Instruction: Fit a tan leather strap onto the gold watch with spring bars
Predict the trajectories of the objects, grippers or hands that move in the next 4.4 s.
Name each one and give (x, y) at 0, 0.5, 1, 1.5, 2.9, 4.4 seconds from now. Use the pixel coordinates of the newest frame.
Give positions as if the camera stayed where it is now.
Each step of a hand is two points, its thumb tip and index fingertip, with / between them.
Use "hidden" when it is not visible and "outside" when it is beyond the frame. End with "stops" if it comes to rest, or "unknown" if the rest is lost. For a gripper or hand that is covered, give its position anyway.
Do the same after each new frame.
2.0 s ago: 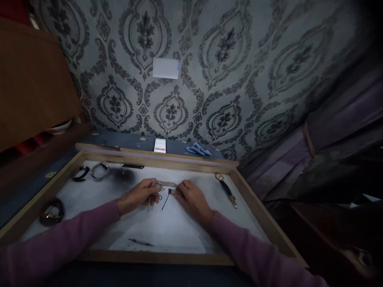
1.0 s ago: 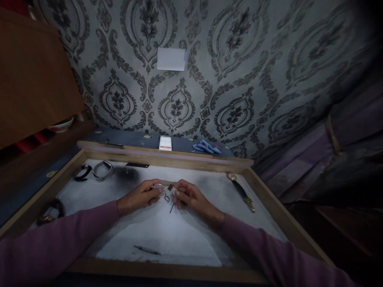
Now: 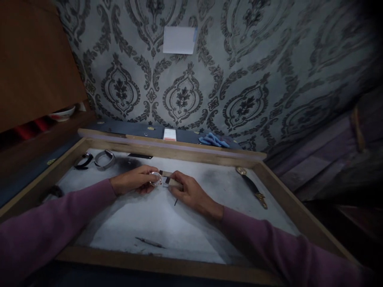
gold watch case: (156, 179) (156, 177) (155, 178) (156, 181) (154, 187) hidden
short tan leather strap piece: (174, 183) (173, 186) (176, 188) (186, 187) (188, 190) (191, 195)
left hand: (162, 179)/(157, 182) (162, 178)/(157, 181) (163, 179)/(157, 182) (164, 183)/(156, 188) (159, 189)/(152, 185) (163, 185)/(162, 194)
right hand: (173, 189)/(171, 187) (171, 189)/(171, 192) (177, 192)/(177, 196) (180, 192)/(182, 192) (186, 194)/(182, 191) (190, 199)/(183, 194)

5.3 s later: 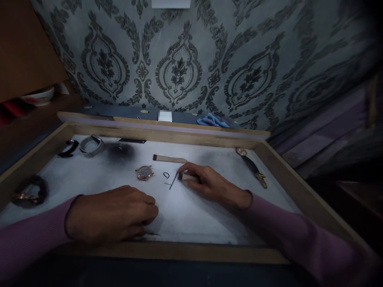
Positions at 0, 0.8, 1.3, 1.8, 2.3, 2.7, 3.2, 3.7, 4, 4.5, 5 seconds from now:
metal spring bar tool: (144, 232) (149, 207) stops
tiny steel spring bar: (168, 184) (168, 184) (168, 184) (169, 182) (171, 179) (173, 177) (172, 179) (173, 177) (173, 178) hidden hidden
left hand: (142, 223)/(139, 231) (144, 202)/(143, 212) (159, 185)/(164, 188) (168, 181)/(165, 187) (162, 180)/(167, 187) (175, 179)/(169, 178) (176, 177)/(168, 174) (179, 179)/(169, 175) (178, 178)/(169, 174) (176, 174)/(171, 169) (175, 175)/(171, 169)
right hand: (186, 182)/(178, 176) (185, 182)/(178, 177) (185, 181)/(178, 178) (186, 182)/(179, 178) (186, 181)/(179, 178) (179, 183)/(172, 178) (178, 182)/(173, 184) (175, 180)/(175, 183) (174, 179)/(176, 185) (177, 174)/(178, 180) (178, 175)/(180, 182)

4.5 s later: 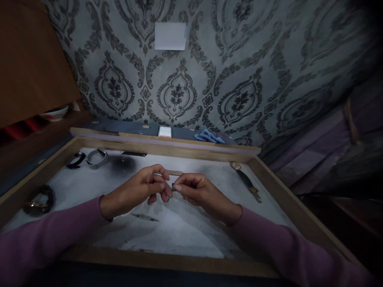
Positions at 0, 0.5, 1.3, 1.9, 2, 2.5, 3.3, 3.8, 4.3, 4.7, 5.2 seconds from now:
short tan leather strap piece: (178, 188) (180, 186) (180, 187) (180, 183) (180, 181) (186, 179) (181, 180) (181, 180) (180, 181) (179, 182) (178, 184)
left hand: (173, 185)/(168, 181) (172, 186)/(169, 181) (174, 191)/(170, 192) (164, 171)/(156, 174) (164, 170)/(155, 175) (170, 178)/(162, 179) (174, 187)/(167, 191) (177, 193)/(171, 191) (176, 187)/(167, 182) stops
right hand: (173, 186)/(175, 191) (174, 186)/(176, 193) (173, 188)/(173, 193) (178, 178)/(174, 174) (179, 177)/(177, 176) (183, 176)/(183, 174) (178, 177)/(176, 176) (179, 177)/(176, 177) (178, 177)/(174, 177) (177, 178)/(174, 177) (177, 180)/(172, 179)

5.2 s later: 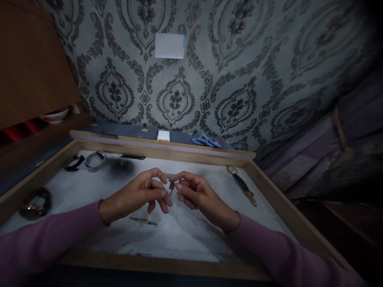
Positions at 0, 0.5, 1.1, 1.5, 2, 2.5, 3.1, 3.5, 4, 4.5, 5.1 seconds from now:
left hand: (173, 190)/(164, 183) (172, 192)/(165, 184) (169, 181)/(163, 189) (169, 191)/(168, 196) (171, 194)/(165, 199) (170, 190)/(163, 192) (171, 188)/(163, 191) (171, 188)/(163, 191) (172, 187)/(164, 191) (172, 189)/(165, 193) (172, 191)/(166, 192)
right hand: (174, 183)/(170, 182) (171, 191)/(168, 193) (171, 191)/(173, 196) (171, 190)/(173, 195) (170, 193)/(172, 197) (176, 181)/(172, 179) (174, 182)/(172, 181) (173, 182)/(172, 181) (172, 186)/(169, 182) (171, 187)/(169, 184) (173, 188)/(177, 186)

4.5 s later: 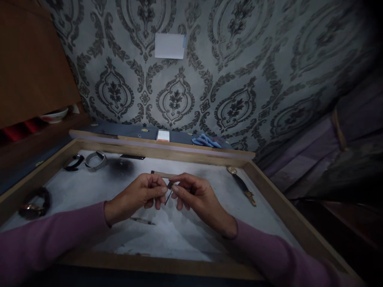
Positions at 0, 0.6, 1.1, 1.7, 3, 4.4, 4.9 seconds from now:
right hand: (171, 187)/(169, 184) (172, 188)/(177, 186) (172, 189)/(179, 198) (173, 189)/(174, 193) (174, 190)/(171, 183) (172, 186)/(171, 183) (173, 187)/(170, 178)

